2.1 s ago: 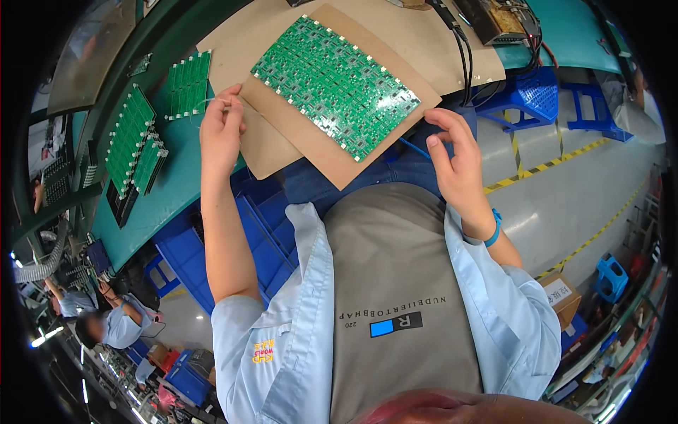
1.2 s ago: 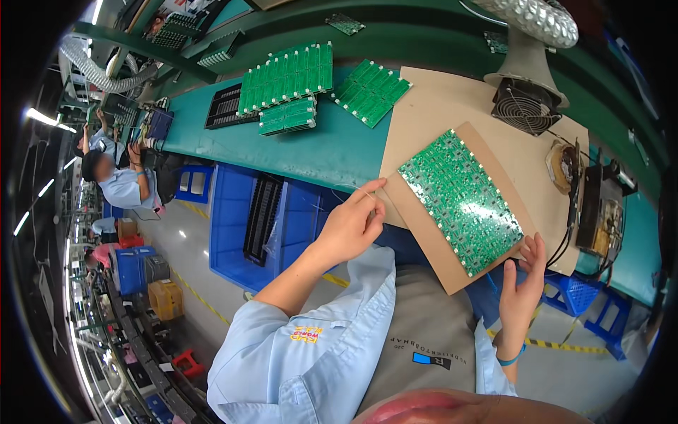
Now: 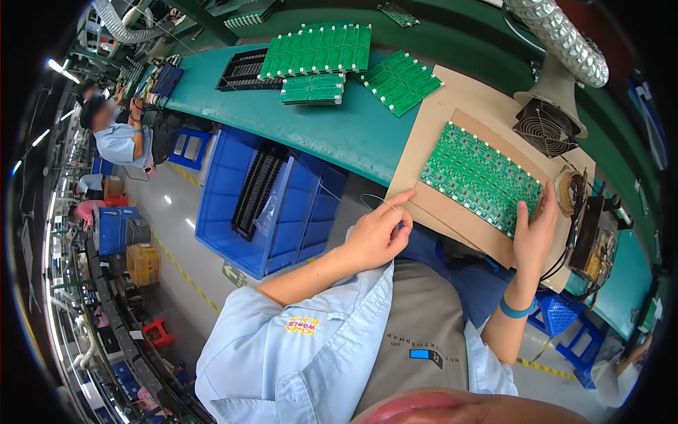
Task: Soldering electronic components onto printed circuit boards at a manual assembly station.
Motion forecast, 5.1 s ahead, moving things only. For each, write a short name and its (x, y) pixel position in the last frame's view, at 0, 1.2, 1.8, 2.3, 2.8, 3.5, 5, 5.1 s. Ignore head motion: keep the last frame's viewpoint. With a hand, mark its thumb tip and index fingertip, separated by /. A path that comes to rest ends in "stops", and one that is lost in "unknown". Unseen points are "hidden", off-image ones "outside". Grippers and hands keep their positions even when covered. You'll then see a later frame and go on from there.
thin silver solder wire: (381, 199) (388, 216) (416, 238) (440, 264) (445, 260) (459, 249) (468, 242) (480, 229)
black soldering iron: (586, 204) (586, 204) (586, 204) (586, 204) (586, 204) (586, 204) (557, 264) (556, 270)
left hand: (403, 231)/(404, 227) (397, 232)/(396, 231) (427, 251)/(431, 246) (446, 261)/(444, 258) (464, 271)/(468, 270) (461, 253)/(467, 254) (485, 250)/(494, 256) (496, 244)/(503, 245)
right hand: (525, 204)/(548, 183) (527, 197)/(541, 170) (470, 257)/(477, 238) (460, 279)/(462, 279) (469, 284)/(469, 284) (498, 268)/(521, 249) (558, 292)/(565, 266) (555, 293)/(561, 268)

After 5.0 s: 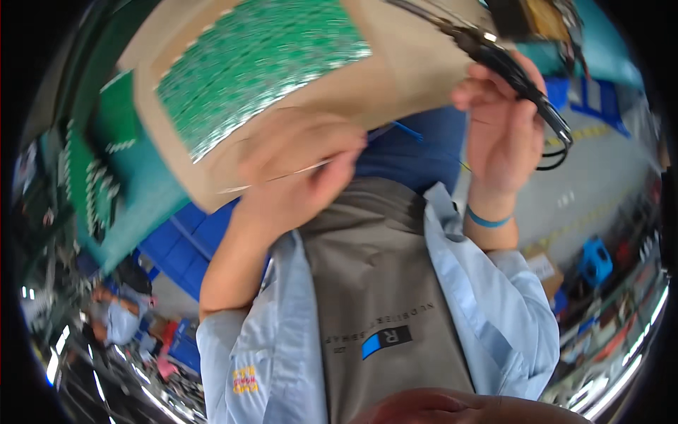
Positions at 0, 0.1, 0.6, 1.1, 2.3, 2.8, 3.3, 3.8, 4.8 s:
thin silver solder wire: (291, 174) (279, 151) (286, 71) (284, 67) hidden (212, 47) (223, 46) (229, 45) hidden
black soldering iron: (489, 55) (497, 69) (498, 83) (487, 75) (487, 98) (466, 104) (459, 101) stops
left hand: (339, 146)/(353, 144) (341, 125)/(348, 119) (330, 73)/(339, 66) (327, 73)/(335, 64) (326, 43)/(329, 37) (329, 42)/(334, 41) (329, 43)/(336, 44) stops
right hand: (530, 107)/(510, 47) (525, 112)/(506, 56) (524, 128)/(517, 81) (510, 125)/(504, 73) (497, 146)/(526, 105) (468, 161)/(504, 114) (456, 163)/(482, 113) unknown

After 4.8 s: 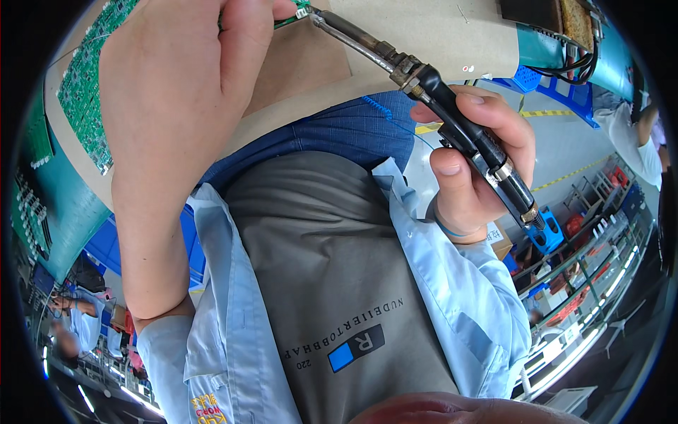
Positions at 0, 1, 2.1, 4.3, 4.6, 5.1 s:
black soldering iron: (434, 93) (446, 117) (395, 112) (394, 107) (396, 112) (479, 91)
left hand: (245, 0)/(258, 1) (208, 2)/outside (215, 21)/(228, 11) (209, 21)/(217, 25) (212, 19)/(222, 26) (219, 14)/(229, 5)
right hand: (418, 167)/(461, 104) (422, 187)/(476, 130) (377, 186)/(414, 121) (376, 183)/(412, 114) (379, 187)/(416, 122) (435, 139)/(509, 74)

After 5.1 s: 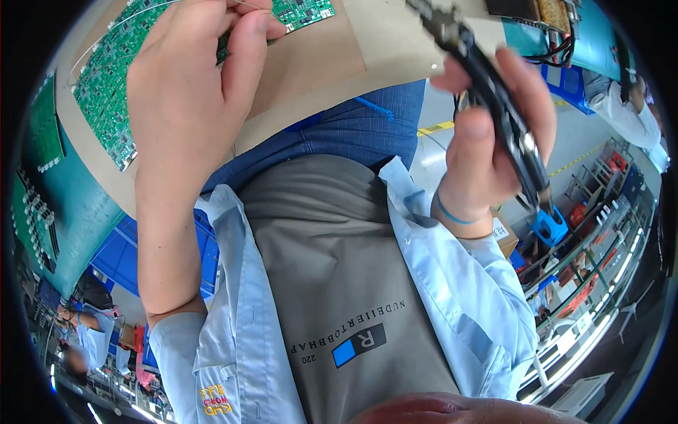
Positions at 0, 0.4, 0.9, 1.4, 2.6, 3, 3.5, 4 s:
thin silver solder wire: (159, 6) (144, 87) (200, 160) (160, 65) (160, 48) (161, 47) (166, 53) (158, 52)
black soldering iron: (477, 74) (483, 21) (354, 70) (416, 89) (377, 114) (376, 112) stops
left hand: (248, 16)/(256, 8) (227, 60)/(233, 55) (270, 147)/(270, 135) (210, 60)/(207, 56) (209, 46)/(217, 27) (212, 43)/(225, 25) (218, 44)/(226, 29) (222, 41)/(233, 23)
right hand: (445, 117)/(498, 58) outside (338, 141)/(330, 114) (433, 179)/(452, 85) (368, 172)/(391, 118) (366, 171)/(386, 114) stops

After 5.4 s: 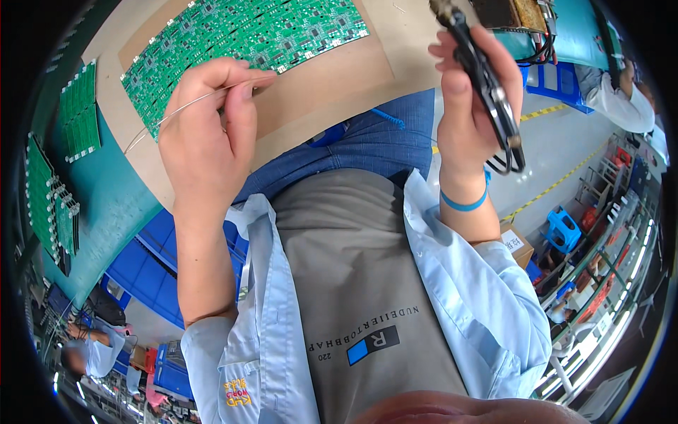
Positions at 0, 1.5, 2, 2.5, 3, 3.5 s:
thin silver solder wire: (196, 101) (204, 62) (206, 62) (202, 58) stops
black soldering iron: (468, 53) hidden (377, 119) stops
left hand: (249, 81)/(252, 79) (251, 71)/(259, 69) (256, 67)/(267, 67) (258, 61)/(265, 56) (254, 62)/(259, 60) (257, 61)/(261, 61)

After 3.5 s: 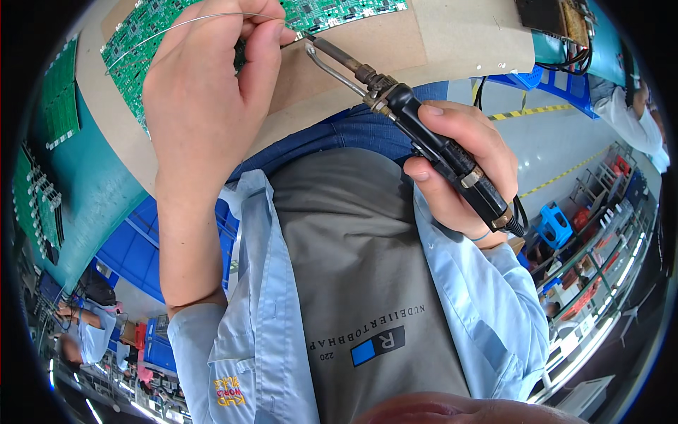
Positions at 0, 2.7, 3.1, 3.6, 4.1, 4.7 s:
thin silver solder wire: (194, 19) hidden (190, 50) (189, 48) (191, 47) (207, 50)
black soldering iron: (403, 108) hidden (387, 116) (387, 114) (391, 126) (489, 80)

